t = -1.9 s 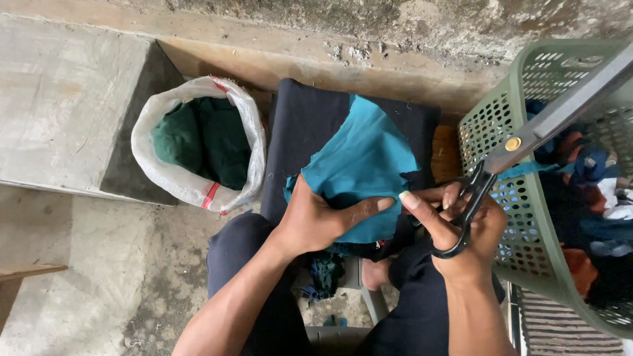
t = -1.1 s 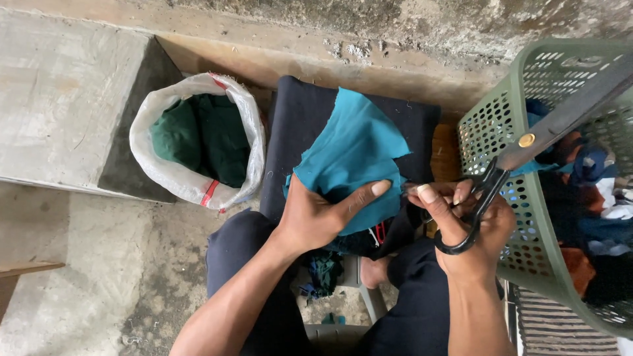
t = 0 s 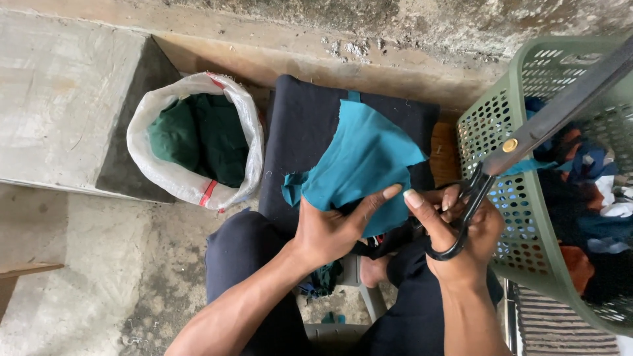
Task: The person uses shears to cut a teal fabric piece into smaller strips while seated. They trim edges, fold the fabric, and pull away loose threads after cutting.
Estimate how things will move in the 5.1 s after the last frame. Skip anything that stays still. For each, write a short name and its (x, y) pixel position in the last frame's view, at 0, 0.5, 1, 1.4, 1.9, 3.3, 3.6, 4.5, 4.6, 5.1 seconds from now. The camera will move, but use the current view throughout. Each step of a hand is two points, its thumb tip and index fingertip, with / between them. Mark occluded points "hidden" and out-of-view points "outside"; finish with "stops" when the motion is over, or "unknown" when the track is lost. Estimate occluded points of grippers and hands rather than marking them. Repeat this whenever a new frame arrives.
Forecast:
teal fabric piece: (364, 160) (344, 158) (344, 158) (348, 157) (344, 155) (361, 174) (353, 172) (349, 161) (353, 167) (348, 167)
large black-handled shears: (510, 147) (529, 142) (492, 144) (491, 142) (503, 137) (500, 136) (491, 138) (505, 139) (495, 138) (488, 134)
left hand: (396, 184)/(385, 162) (368, 176)/(361, 148) (372, 170)/(363, 152) (370, 170)/(368, 158) (370, 170)/(371, 162) (395, 211)/(390, 168) (391, 191)/(382, 164) (398, 193)/(365, 145) (394, 197)/(370, 147) (391, 199)/(378, 173)
right hand: (400, 189)/(438, 210) (429, 185)/(453, 199) (408, 208)/(442, 214) (403, 196)/(439, 210) (411, 191)/(443, 205) (409, 193)/(445, 203) (397, 197)/(434, 204) (400, 193)/(439, 202) (399, 193)/(437, 202) (407, 193)/(435, 204)

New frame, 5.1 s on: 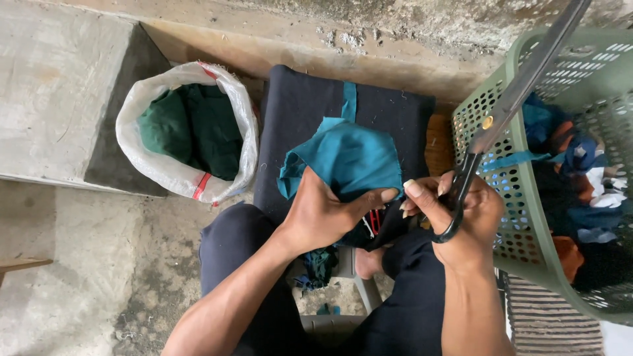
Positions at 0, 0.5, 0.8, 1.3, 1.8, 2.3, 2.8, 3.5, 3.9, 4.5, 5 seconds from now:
teal fabric piece: (348, 158) (336, 154) (340, 155) (347, 156) (344, 157) (350, 160) (349, 160) (346, 159) (337, 153) (348, 160) (339, 156)
large black-handled shears: (490, 125) (529, 123) (482, 127) (509, 128) (520, 134) (534, 130) (546, 128) (489, 129) (507, 126) (471, 125) (486, 127)
left hand: (393, 189)/(380, 163) (389, 170)/(355, 138) (401, 179)/(357, 140) (405, 164)/(372, 151) (412, 175)/(384, 163) (414, 171)/(372, 148) (392, 189)/(381, 172) (392, 185)/(369, 192) (387, 179)/(368, 181) (392, 193)/(384, 181) (383, 184)/(362, 159)
right hand: (407, 184)/(435, 195) (425, 175)/(456, 190) (397, 194)/(434, 200) (410, 184)/(442, 195) (412, 185)/(446, 200) (427, 173)/(460, 193) (448, 172)/(467, 192) (406, 190)/(426, 198) (420, 179)/(441, 192) (402, 194)/(429, 203) (411, 191)/(436, 198)

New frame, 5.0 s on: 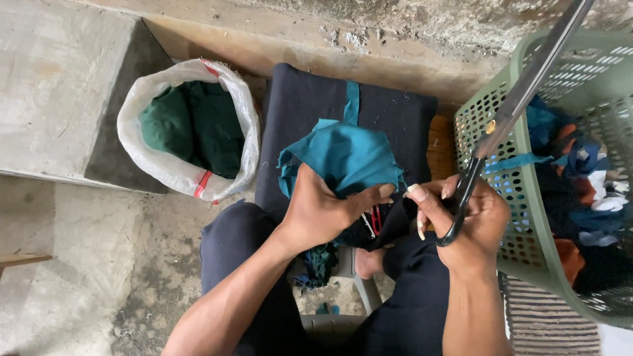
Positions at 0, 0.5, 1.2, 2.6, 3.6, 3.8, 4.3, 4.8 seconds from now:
teal fabric piece: (344, 156) (337, 149) (375, 164) (356, 160) (357, 156) (351, 155) (326, 141) (337, 148)
large black-handled shears: (493, 129) (492, 123) (515, 125) (526, 126) (516, 130) (532, 129) (554, 126) (499, 127)
left hand: (390, 185)/(368, 160) (383, 182)/(368, 172) (404, 224)/(390, 186) (396, 191)/(379, 149) (397, 188)/(371, 141) (390, 187)/(364, 137) (366, 167)/(338, 132) (385, 182)/(348, 135)
right hand: (416, 192)/(441, 199) (429, 190)/(440, 198) (426, 189)/(450, 198) (438, 184)/(460, 197) (425, 186)/(450, 197) (441, 181)/(462, 194) (459, 176)/(478, 193) (420, 197)/(442, 199)

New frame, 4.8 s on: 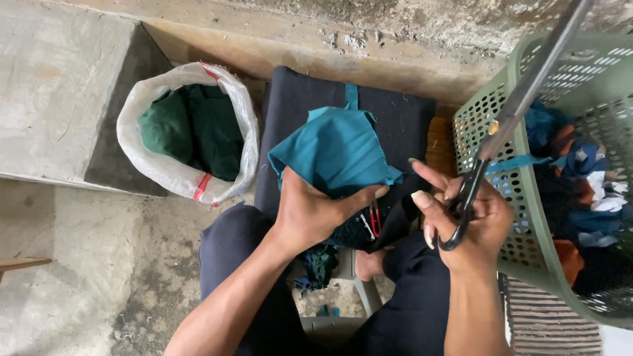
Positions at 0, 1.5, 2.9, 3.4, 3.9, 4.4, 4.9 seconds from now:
teal fabric piece: (334, 150) (347, 152) (347, 143) (356, 167) (352, 147) (290, 128) (261, 118)
large black-handled shears: (496, 129) (456, 134) (472, 136) (472, 140) (466, 140) (433, 194) (404, 235)
left hand: (382, 185)/(345, 138) (388, 206)/(357, 136) (378, 187)/(364, 140) (367, 181)/(352, 148) (380, 199)/(360, 144) (357, 184)/(323, 138) (335, 171)/(300, 137)
right hand: (418, 199)/(440, 201) (404, 214)/(449, 219) (393, 205)/(426, 210) (402, 211)/(431, 216) (407, 211)/(431, 214) (424, 276)/(417, 254) (407, 305)/(407, 284)

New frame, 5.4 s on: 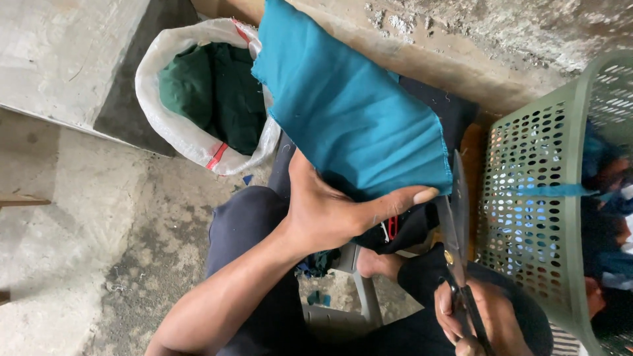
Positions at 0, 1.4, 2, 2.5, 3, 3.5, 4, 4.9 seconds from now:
left hand: (424, 192)/(391, 143) (424, 193)/(382, 138) (423, 192)/(383, 141) (421, 194)/(379, 145) (426, 194)/(391, 157) (425, 192)/(390, 152) (425, 191)/(387, 150) (422, 188)/(381, 140)
right hand: (442, 313)/(442, 309) (455, 342)/(452, 315) (456, 333)/(454, 316) (515, 350)/(455, 319) (459, 344)/(459, 318) (495, 325)/(460, 317) (520, 344)/(460, 318) (519, 340)/(462, 315)

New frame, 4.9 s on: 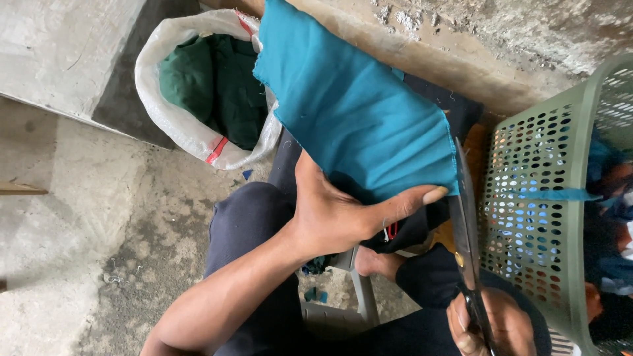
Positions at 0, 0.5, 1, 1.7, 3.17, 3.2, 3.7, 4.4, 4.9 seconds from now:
teal fabric piece: (351, 111) (348, 108) (346, 107) (350, 111) (345, 113) (345, 113) (345, 114) (347, 115) (364, 122)
left hand: (431, 192)/(389, 139) (432, 191)/(405, 139) (431, 189)/(404, 143) (424, 177)/(398, 123) (412, 162)/(376, 124) (413, 162)/(376, 122) (411, 162)/(374, 112) (412, 158)/(378, 114) (436, 172)/(407, 144)

